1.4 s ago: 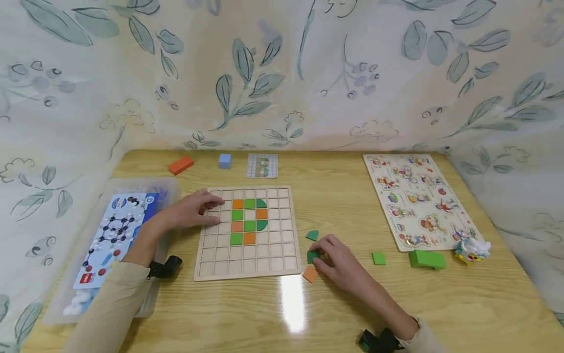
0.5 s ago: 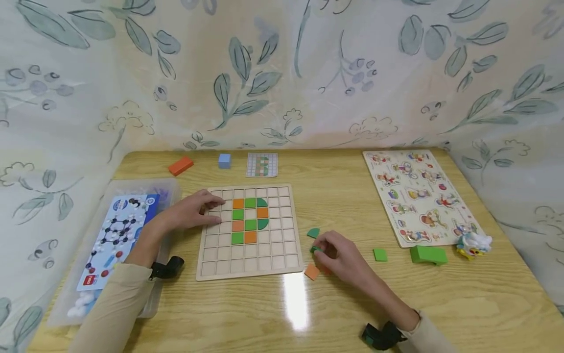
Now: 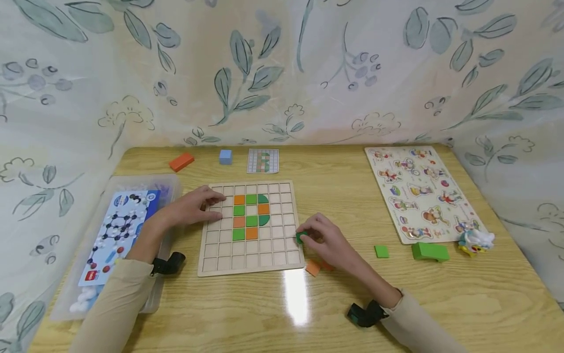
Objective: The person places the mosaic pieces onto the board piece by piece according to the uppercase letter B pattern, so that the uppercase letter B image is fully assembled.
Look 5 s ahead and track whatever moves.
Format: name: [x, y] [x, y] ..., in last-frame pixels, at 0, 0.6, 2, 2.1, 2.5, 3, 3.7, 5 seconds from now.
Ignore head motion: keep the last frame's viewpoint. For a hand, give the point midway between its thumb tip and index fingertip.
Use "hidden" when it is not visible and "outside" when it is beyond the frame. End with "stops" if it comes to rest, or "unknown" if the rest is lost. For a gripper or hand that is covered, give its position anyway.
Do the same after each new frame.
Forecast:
dark green quarter-circle tile: [300, 237] [287, 235] [262, 231] [262, 230] hidden hidden [264, 232] [264, 232]
right hand: [300, 238] [286, 235] [261, 234] [261, 234] [262, 233] [263, 238] [288, 248] [322, 232]

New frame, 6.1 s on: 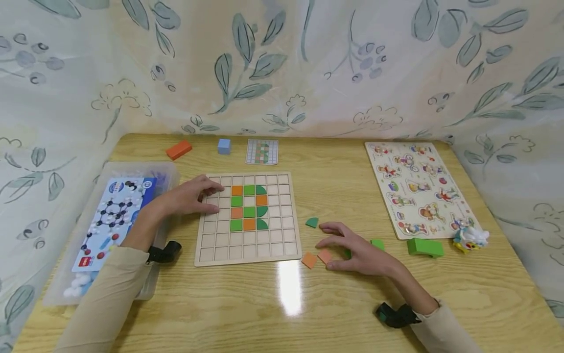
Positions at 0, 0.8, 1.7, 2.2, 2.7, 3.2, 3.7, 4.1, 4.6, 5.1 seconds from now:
salmon square tile: [325, 256] [325, 255] [321, 243] [242, 242] [234, 239] stops
right hand: [324, 258] [326, 259] [319, 248] [241, 245] [233, 244] [233, 244] [281, 231] [350, 230] [378, 242] [375, 245]

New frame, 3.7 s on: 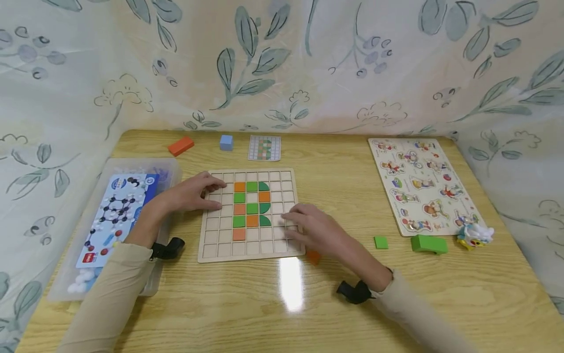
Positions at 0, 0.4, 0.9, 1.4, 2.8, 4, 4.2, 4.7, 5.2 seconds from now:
light green square tile: [381, 242] [381, 242] [381, 242] [382, 240] [326, 247] [238, 249] stops
right hand: [285, 228] [354, 227] [382, 239] [379, 242] [327, 251] [241, 253] [241, 255] [291, 246] [317, 243]

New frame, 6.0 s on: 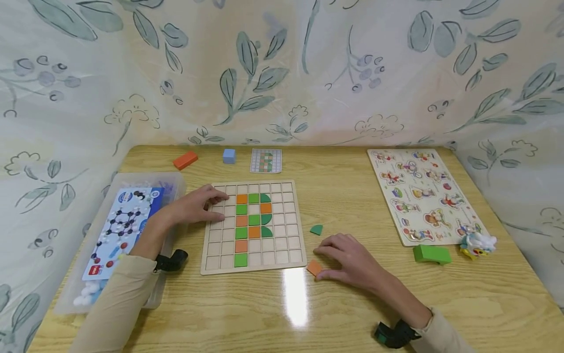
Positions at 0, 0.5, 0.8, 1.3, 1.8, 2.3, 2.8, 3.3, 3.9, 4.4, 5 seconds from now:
orange square tile: [315, 268] [315, 264] [313, 258] [314, 255] [292, 256] [256, 258] stops
right hand: [317, 267] [317, 266] [317, 260] [318, 258] [297, 261] [261, 263] [258, 262] [253, 263] [281, 260] [333, 243] [324, 229]

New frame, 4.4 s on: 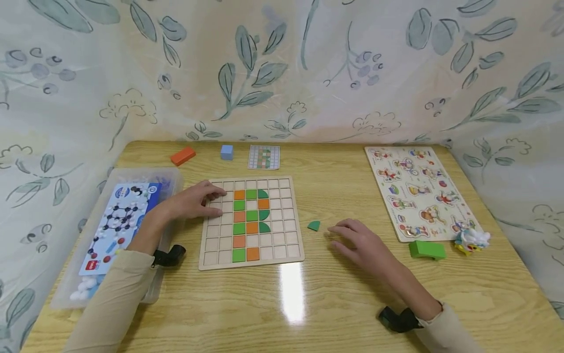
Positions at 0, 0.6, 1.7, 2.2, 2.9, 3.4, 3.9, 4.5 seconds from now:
dark green quarter-circle tile: [315, 226] [315, 226] [314, 224] [313, 223] [287, 239] [268, 251] stops
right hand: [331, 239] [321, 226] [314, 228] [316, 227] [287, 243] [269, 254] [269, 256] [265, 256]

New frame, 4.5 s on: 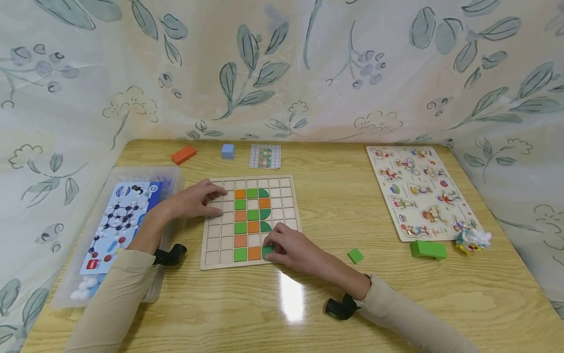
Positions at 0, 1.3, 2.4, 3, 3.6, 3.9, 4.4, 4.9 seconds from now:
light green square tile: [355, 256] [355, 256] [355, 259] [314, 246] [266, 238] stops
left hand: [226, 203] [226, 204] [226, 204] [225, 204] [227, 203] [226, 203] [226, 203] [229, 189]
right hand: [266, 255] [359, 258] [359, 262] [316, 248] [269, 241] [270, 241] [269, 241] [286, 200]

